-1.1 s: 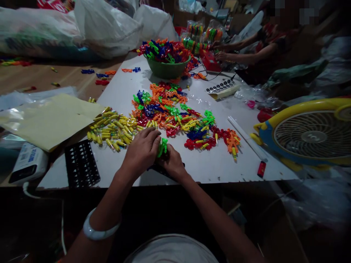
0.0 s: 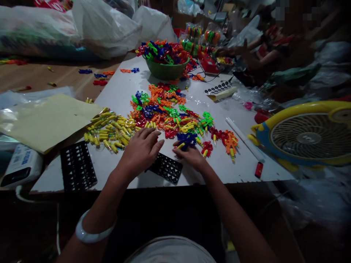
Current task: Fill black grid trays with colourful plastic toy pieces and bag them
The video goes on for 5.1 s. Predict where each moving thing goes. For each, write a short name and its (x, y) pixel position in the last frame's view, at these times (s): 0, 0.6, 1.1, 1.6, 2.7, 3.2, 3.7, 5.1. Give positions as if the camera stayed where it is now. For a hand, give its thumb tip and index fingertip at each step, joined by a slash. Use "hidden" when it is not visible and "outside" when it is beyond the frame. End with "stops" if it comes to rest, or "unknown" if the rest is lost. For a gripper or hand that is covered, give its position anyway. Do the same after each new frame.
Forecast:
black grid tray: (165, 167) (165, 167) (165, 167) (171, 165) (175, 163) (166, 165) (167, 166) (166, 157)
blue toy piece: (186, 140) (187, 142) (188, 145) (160, 145) hidden hidden hidden hidden
red toy piece: (207, 148) (207, 148) (207, 148) (207, 148) (207, 148) (207, 144) (172, 140) hidden
left hand: (164, 141)/(162, 134) (162, 140)/(165, 139) (163, 137)/(164, 136) (173, 146)/(164, 136) (173, 142)/(165, 138) (168, 139)/(165, 137) (169, 140)/(167, 130) (166, 136)/(164, 133)
right hand: (175, 148)/(175, 144) (174, 146)/(172, 144) (172, 152)/(174, 149) (152, 165)/(147, 163) unknown

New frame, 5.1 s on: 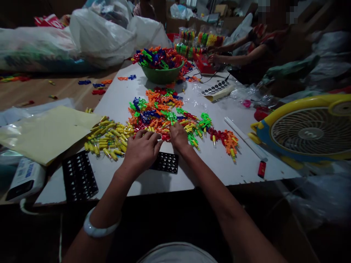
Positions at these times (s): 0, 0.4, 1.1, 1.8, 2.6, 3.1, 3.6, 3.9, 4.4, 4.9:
black grid tray: (163, 162) (163, 162) (170, 162) (165, 168) (161, 169) (164, 168) stops
orange toy piece: hidden (168, 141) (163, 164) (160, 165) (156, 167) (156, 167) hidden hidden hidden hidden
green toy piece: hidden hidden hidden (182, 125) (165, 158) (165, 160) hidden hidden hidden hidden
red toy piece: hidden (175, 148) (175, 148) (175, 148) (175, 148) (175, 148) (175, 148) (180, 141) (169, 143) (167, 151)
left hand: (162, 142)/(161, 139) (161, 145)/(161, 140) (165, 148)/(162, 139) (166, 151)/(166, 140) (165, 147)/(164, 142) (168, 148)/(165, 139) (167, 145)/(166, 139) (166, 145)/(167, 137) (166, 145)/(166, 137) (167, 145)/(168, 140)
right hand: (169, 133)/(166, 133) (177, 148)/(176, 150) (155, 170)/(152, 165) (174, 139)/(175, 136) (159, 167)/(159, 167) (155, 162)/(155, 162) (184, 140)/(181, 142) (170, 152)/(172, 152) (162, 156)/(162, 155) (169, 152)/(164, 149)

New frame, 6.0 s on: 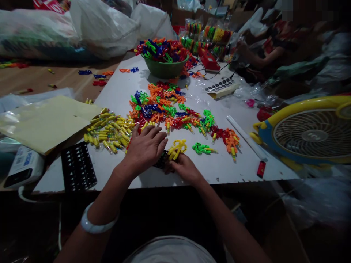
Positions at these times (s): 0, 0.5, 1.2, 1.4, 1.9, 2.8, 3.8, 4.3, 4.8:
black grid tray: (161, 160) (170, 158) stops
green toy piece: (202, 149) (202, 149) (199, 147) (192, 137) (181, 143) hidden hidden hidden hidden
orange toy piece: (232, 145) (232, 145) (232, 145) (232, 145) (232, 145) (232, 141) (170, 134) hidden hidden
left hand: (167, 140)/(168, 137) (174, 150)/(167, 135) (176, 144)/(172, 131) (173, 143)/(172, 134) (173, 142)/(172, 134) (170, 142)/(171, 136) (171, 141)/(170, 129) (171, 142)/(175, 129) (171, 141)/(173, 135)
right hand: (166, 163)/(165, 164) (155, 161)/(152, 155) (209, 153)/(209, 154) (186, 153)/(188, 151) (165, 157)/(167, 153) (229, 148)/(235, 148) (167, 150)/(169, 146) (164, 150)/(167, 149) (214, 138)/(218, 136)

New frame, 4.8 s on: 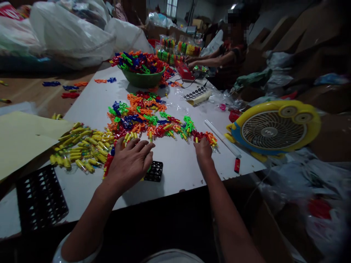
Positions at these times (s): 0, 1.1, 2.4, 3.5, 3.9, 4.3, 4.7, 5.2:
black grid tray: (153, 171) (156, 164) (157, 173) stops
green toy piece: (188, 128) (188, 128) (168, 157) (154, 170) stops
orange toy piece: hidden (213, 140) (213, 140) (213, 140) (198, 142) (189, 143) (171, 155) (163, 154)
red toy piece: hidden (207, 139) (207, 139) (207, 139) (194, 142) (181, 159) stops
left hand: (153, 152)/(155, 145) (161, 161)/(157, 142) (157, 155)/(156, 145) (156, 154)/(156, 152) (159, 158)/(158, 144) (156, 155)/(154, 144) (155, 155)/(154, 144) (156, 156)/(155, 141)
right hand: (196, 143)/(199, 141) (148, 172)/(142, 171) (155, 166)/(157, 168) (177, 151)/(175, 151) (204, 147)/(203, 143) (198, 149)/(195, 144) (181, 153)/(178, 156) (154, 164)/(150, 162)

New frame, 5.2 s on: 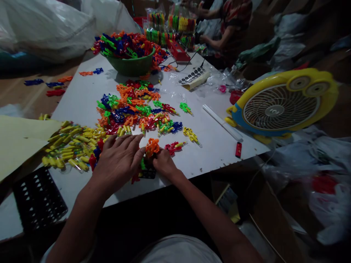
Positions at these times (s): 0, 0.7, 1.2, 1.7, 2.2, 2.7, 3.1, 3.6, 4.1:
black grid tray: (147, 170) (145, 171) (146, 166) (146, 162) (149, 168) stops
red toy piece: (173, 148) (165, 153) (149, 169) hidden hidden hidden hidden hidden hidden
yellow toy piece: (190, 135) (190, 135) (190, 135) (190, 135) (185, 139) (155, 149) hidden hidden hidden
blue toy piece: (177, 127) (177, 127) (177, 127) (177, 127) (177, 127) (177, 127) (177, 127) (174, 131) (169, 137)
left hand: (144, 149)/(144, 134) (152, 154)/(152, 137) (151, 153)/(151, 140) (156, 160)/(149, 141) (156, 152)/(147, 135) (154, 151)/(149, 137) (153, 151)/(148, 136) stops
right hand: (148, 157)/(144, 155) (177, 155)/(180, 154) (147, 175)/(150, 171) (145, 173)/(144, 168) (190, 146)/(193, 146) (146, 164)/(151, 160) (148, 165)/(147, 162) (171, 141)/(172, 141) (169, 150)/(172, 149)

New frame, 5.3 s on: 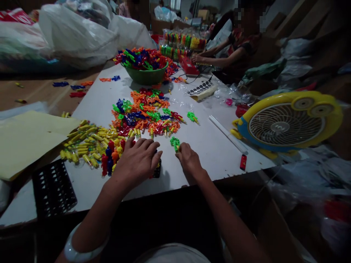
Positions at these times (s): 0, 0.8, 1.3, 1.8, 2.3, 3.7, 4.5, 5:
green toy piece: (175, 144) (158, 172) stops
orange toy piece: (173, 128) (173, 128) (177, 133) (179, 148) (163, 162) (158, 168) stops
red toy piece: hidden hidden hidden hidden hidden (166, 131) (166, 150) hidden
left hand: (161, 153)/(160, 147) (166, 157)/(160, 143) (164, 162)/(157, 147) (164, 161)/(158, 145) (164, 161)/(159, 144) (161, 158)/(156, 142) (160, 152)/(155, 144) (162, 153)/(162, 143)
right hand: (178, 153)/(178, 151) (159, 176)/(157, 170) (173, 142)/(171, 140) (167, 160)/(168, 159) (156, 167)/(154, 168) (171, 133)/(168, 131) (159, 160)/(161, 156) (154, 162)/(154, 162)

